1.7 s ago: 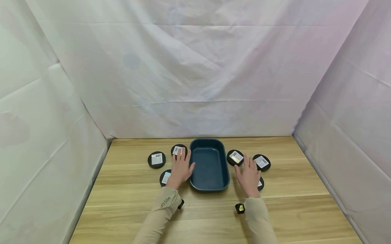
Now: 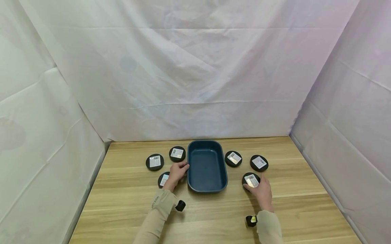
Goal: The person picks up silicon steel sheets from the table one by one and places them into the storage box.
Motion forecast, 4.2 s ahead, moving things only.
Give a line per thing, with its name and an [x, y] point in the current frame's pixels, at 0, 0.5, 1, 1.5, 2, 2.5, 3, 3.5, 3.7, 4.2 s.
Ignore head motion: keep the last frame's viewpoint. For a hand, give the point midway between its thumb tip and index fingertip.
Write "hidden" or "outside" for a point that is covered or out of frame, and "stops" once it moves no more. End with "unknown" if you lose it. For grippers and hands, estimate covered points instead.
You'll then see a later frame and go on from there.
black round disc with white label: [251, 181] [251, 181] [255, 179] [260, 172] [263, 165] [258, 160] [245, 156] [232, 157] [227, 157] [221, 155]
right hand: [255, 181] [254, 184] [257, 182] [262, 175] [265, 168] [261, 163] [247, 158] [232, 159] [228, 159] [221, 157]

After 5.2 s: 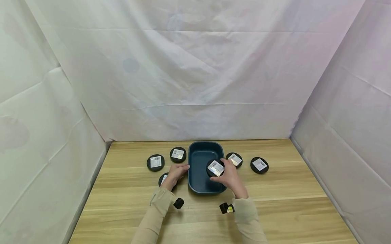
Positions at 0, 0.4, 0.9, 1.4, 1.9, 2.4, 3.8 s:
black round disc with white label: [216, 169] [213, 173] [211, 177] [210, 179] stops
right hand: [216, 170] [214, 174] [210, 177] [209, 182] [211, 184] [210, 182] [245, 169]

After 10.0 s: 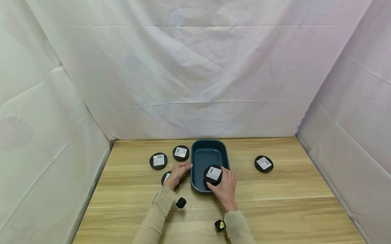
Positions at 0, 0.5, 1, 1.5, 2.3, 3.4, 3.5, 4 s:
right hand: [215, 176] [215, 178] [215, 184] [215, 178] [236, 167] [264, 177] [265, 174] [269, 166]

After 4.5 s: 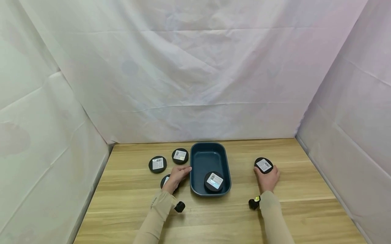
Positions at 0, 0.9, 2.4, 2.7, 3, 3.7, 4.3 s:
black round disc with white label: [263, 165] [269, 163] [270, 155] [262, 154] [254, 154] [238, 154] [226, 155]
right hand: [267, 168] [271, 166] [272, 158] [264, 158] [257, 157] [241, 157] [228, 159]

